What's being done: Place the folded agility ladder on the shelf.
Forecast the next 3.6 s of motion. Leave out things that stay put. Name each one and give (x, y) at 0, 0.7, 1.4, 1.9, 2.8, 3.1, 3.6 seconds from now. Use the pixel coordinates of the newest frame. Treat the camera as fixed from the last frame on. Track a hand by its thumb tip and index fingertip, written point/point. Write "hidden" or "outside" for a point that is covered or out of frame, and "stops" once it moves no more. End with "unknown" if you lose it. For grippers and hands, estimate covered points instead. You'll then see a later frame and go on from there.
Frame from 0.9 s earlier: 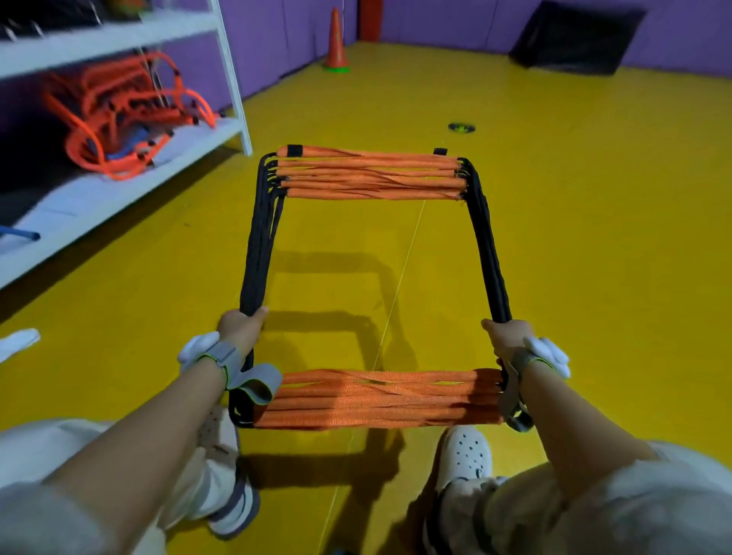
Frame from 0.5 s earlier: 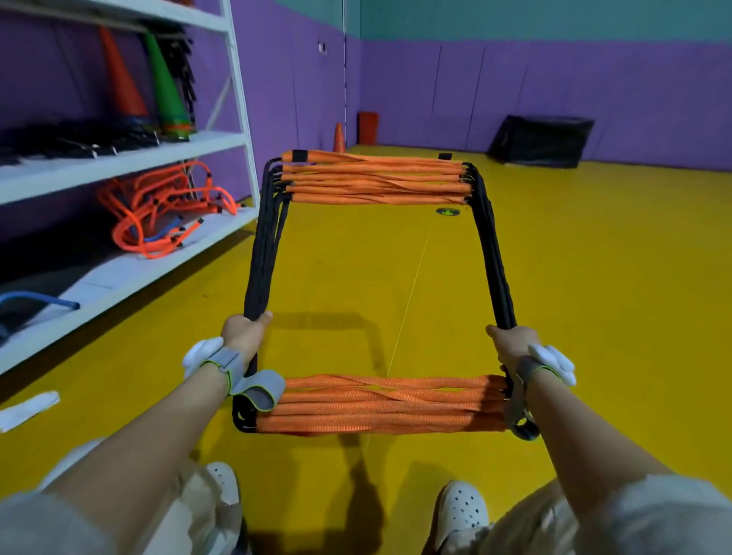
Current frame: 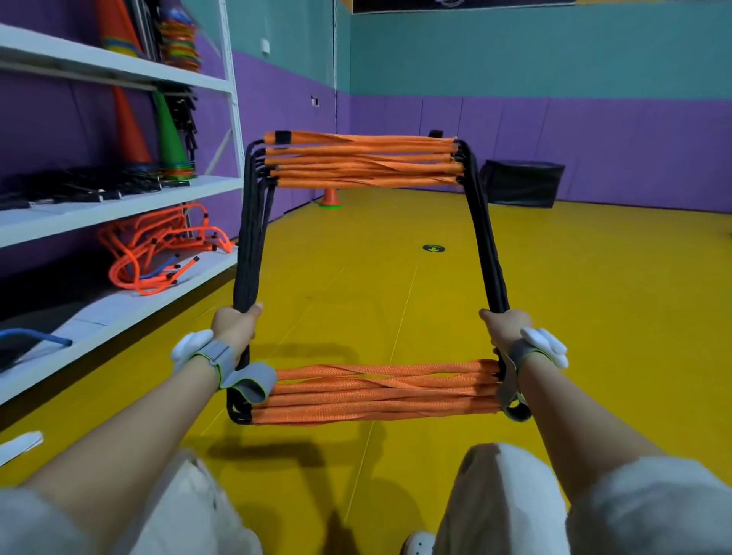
folded orange and black agility ladder: (369, 277) (352, 273) (307, 57) outside outside outside (40, 23)
left hand: (258, 304)/(253, 323) (285, 293)/(282, 298) (227, 72)/(225, 69) outside outside outside outside
right hand: (482, 312)/(490, 328) (424, 286)/(430, 296) (388, 87)/(395, 97) (288, 28)/(297, 42) (139, 19)/(152, 33) (112, 26)/(119, 24) (105, 40)/(107, 42)

